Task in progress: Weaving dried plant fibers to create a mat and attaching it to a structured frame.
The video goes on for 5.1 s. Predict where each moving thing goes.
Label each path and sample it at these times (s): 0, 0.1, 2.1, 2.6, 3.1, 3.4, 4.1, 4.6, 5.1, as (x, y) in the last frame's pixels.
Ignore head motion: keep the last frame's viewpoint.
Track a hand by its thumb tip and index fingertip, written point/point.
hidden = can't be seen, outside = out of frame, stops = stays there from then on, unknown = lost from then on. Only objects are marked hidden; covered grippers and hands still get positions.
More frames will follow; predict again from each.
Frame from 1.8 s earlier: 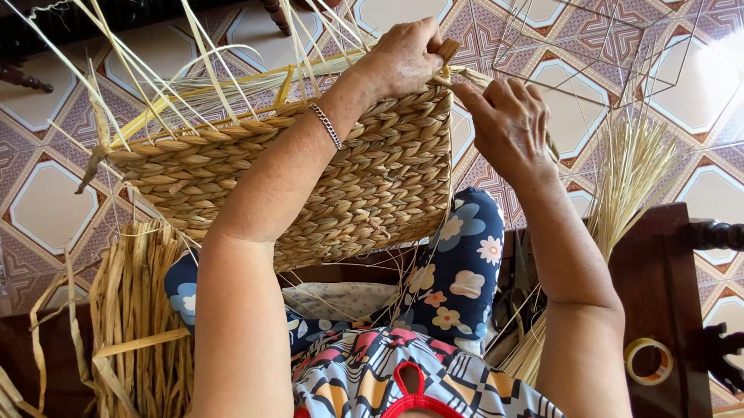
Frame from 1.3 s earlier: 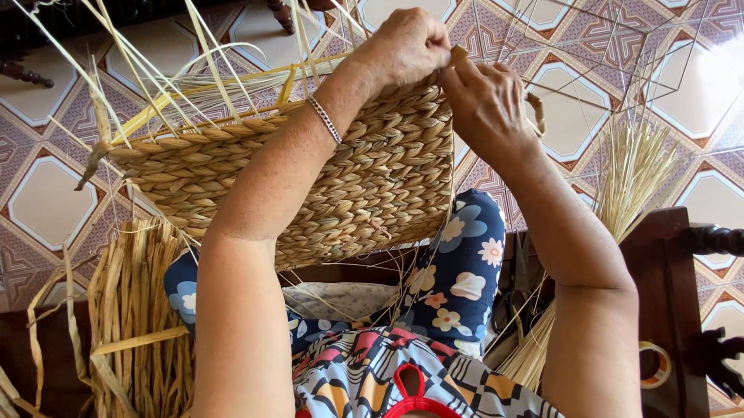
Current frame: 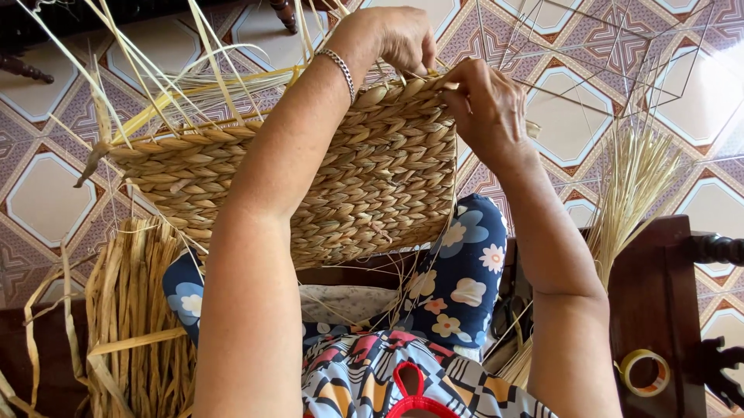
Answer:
woven fiber basket on wire frame: (316, 174) (317, 171) (323, 175) (322, 172) (318, 170) (318, 170) (319, 162) (322, 144) (326, 140)
long dried fiber weaving strand: (529, 128) (468, 88) hidden hidden (268, 28) (280, 30) (307, 32) hidden hidden
right hand: (450, 81)/(460, 80) (466, 113)/(479, 83) (469, 99)/(479, 78) (465, 81)/(468, 70) (456, 79)/(464, 65) (468, 65)/(469, 65) (487, 51)/(479, 57) (488, 27)/(484, 41) (486, 27)/(479, 36)

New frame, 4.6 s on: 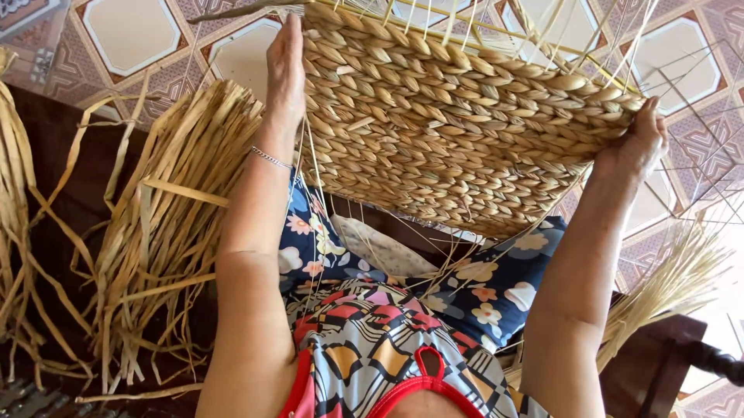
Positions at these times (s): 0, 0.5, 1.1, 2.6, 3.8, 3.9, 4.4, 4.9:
woven fiber basket on wire frame: (448, 128) (451, 126) (435, 119) (397, 82) (398, 92) (395, 97) (410, 146) (413, 137)
black scissors: hidden hidden hidden (525, 271) (568, 285) (590, 283) (633, 325) (561, 204)
left hand: (296, 28)/(302, 45) (316, 29)/(323, 24) (323, 57)/(324, 69) (291, 55)/(294, 51) (303, 62)/(308, 60) (307, 61)/(311, 59) (311, 66)/(312, 74) (326, 56)/(325, 47)
right hand: (661, 98)/(648, 109) (651, 96)/(637, 101) (557, 140)/(558, 131) (557, 242)/(557, 237) (561, 282)/(564, 274) (580, 292)/(571, 281) (623, 310)/(641, 306) (543, 233)/(580, 220)

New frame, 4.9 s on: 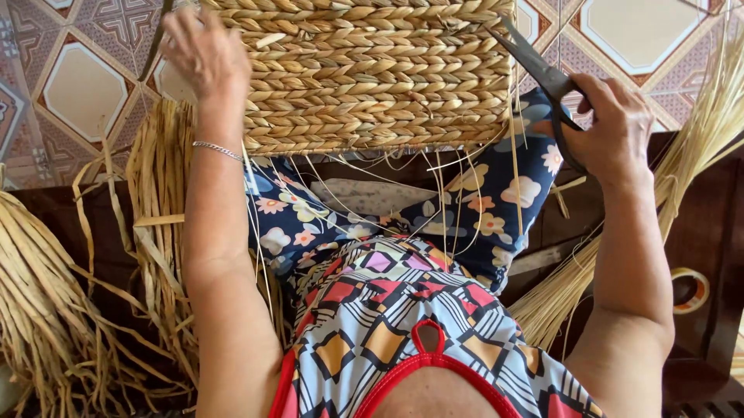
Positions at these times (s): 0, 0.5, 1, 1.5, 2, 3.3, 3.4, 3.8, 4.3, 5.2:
woven fiber basket on wire frame: (366, 72) (358, 63) (357, 65) (358, 67) (358, 67) (363, 80) (368, 80) (370, 78) (380, 61) (386, 55)
black scissors: (549, 84) (537, 62) (531, 52) (472, 50) (476, 50) (480, 87) (488, 94) (467, 91) (453, 43) (414, 23)
left hand: (232, 29)/(224, 21) outside/(441, 0) (429, 33)/(439, 3) (418, 3)/(411, 14) outside/(412, 4) (417, 74)/(414, 76) (416, 74)/(415, 75) (417, 69)/(416, 72) outside/(328, 18) outside
right hand: (542, 123)/(584, 89) (529, 105)/(565, 64) (518, 97)/(547, 52) (476, 87)/(488, 34) (473, 89)/(492, 31) (497, 122)/(499, 68) (499, 126)/(503, 71) (475, 118)/(480, 69) (463, 88)/(478, 25) (430, 56)/outside

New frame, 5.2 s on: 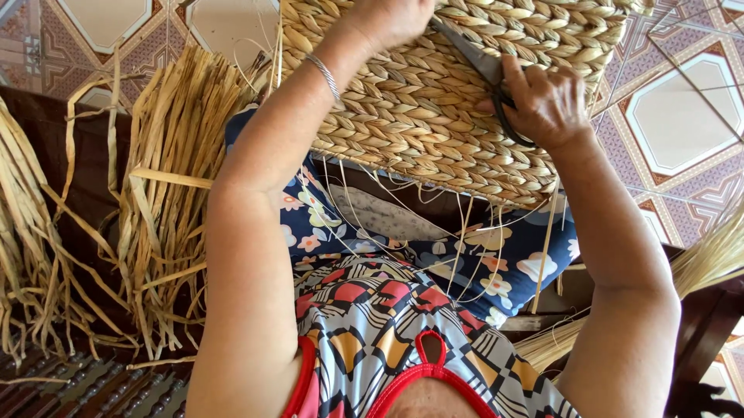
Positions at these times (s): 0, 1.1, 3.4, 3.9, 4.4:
black scissors: (491, 72) (452, 97) (429, 22) (427, 27) (424, 72)
left hand: (430, 0)/(424, 11) (381, 33)/(370, 47) unknown
right hand: (488, 105)/(517, 59) (453, 124)/(473, 84) (429, 61)/(453, 8) (421, 60)/(443, 8) (423, 111)/(448, 64)

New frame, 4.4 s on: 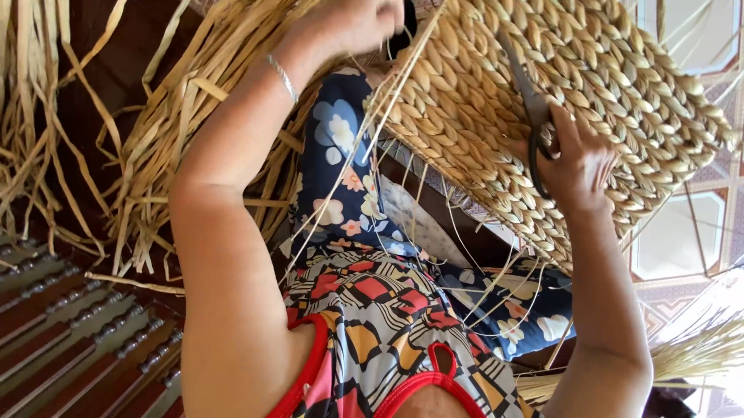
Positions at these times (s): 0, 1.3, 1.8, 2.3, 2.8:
woven fiber basket on wire frame: (552, 122) (526, 103) (532, 101) (528, 103) (548, 106)
black scissors: (532, 107) (462, 107) (482, 86) (472, 84) (485, 99)
left hand: (395, 22)/(388, 40) (400, 42)/(393, 51) (401, 65)/(403, 64) (403, 31)/(411, 24) (402, 11)/(399, 9)
right hand: (514, 140)/(556, 110) (462, 139)/(478, 93) (471, 129)/(500, 86) (464, 129)/(498, 81) (475, 130)/(510, 106)

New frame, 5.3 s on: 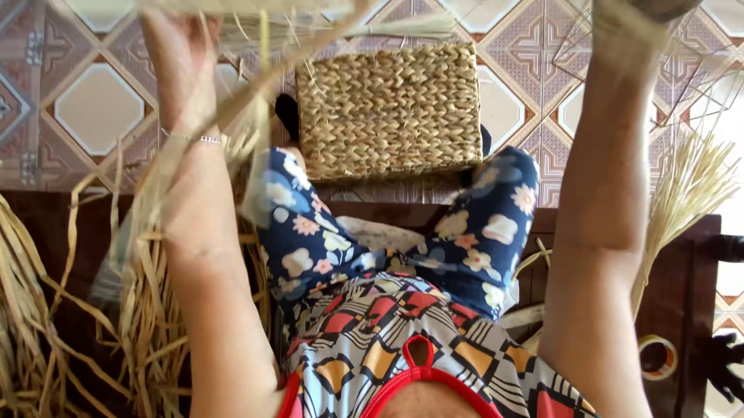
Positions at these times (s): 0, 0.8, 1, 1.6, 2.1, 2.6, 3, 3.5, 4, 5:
woven fiber basket on wire frame: (337, 9) (380, 112) (381, 112) (375, 115) (377, 118) (370, 138) (379, 141) (383, 132) stops
black scissors: hidden (557, 115) (567, 120) (555, 114) (562, 135) (601, 206) (473, 183) (468, 180) (458, 176) (446, 171)
long dried fiber weaving strand: (256, 87) (392, 196) (385, 196) (356, 177) (394, 193) (385, 213) (388, 218) (389, 224) (382, 228) (370, 226)
right hand: (591, 14)/outside (515, 140)/(549, 100) (513, 148)/(542, 113) (511, 137)/(541, 110) (518, 155)/(546, 136) (576, 190)/(593, 187) (468, 214)/(487, 179) (463, 213)/(486, 178) (452, 206)/(472, 167) (445, 196)/(460, 160)

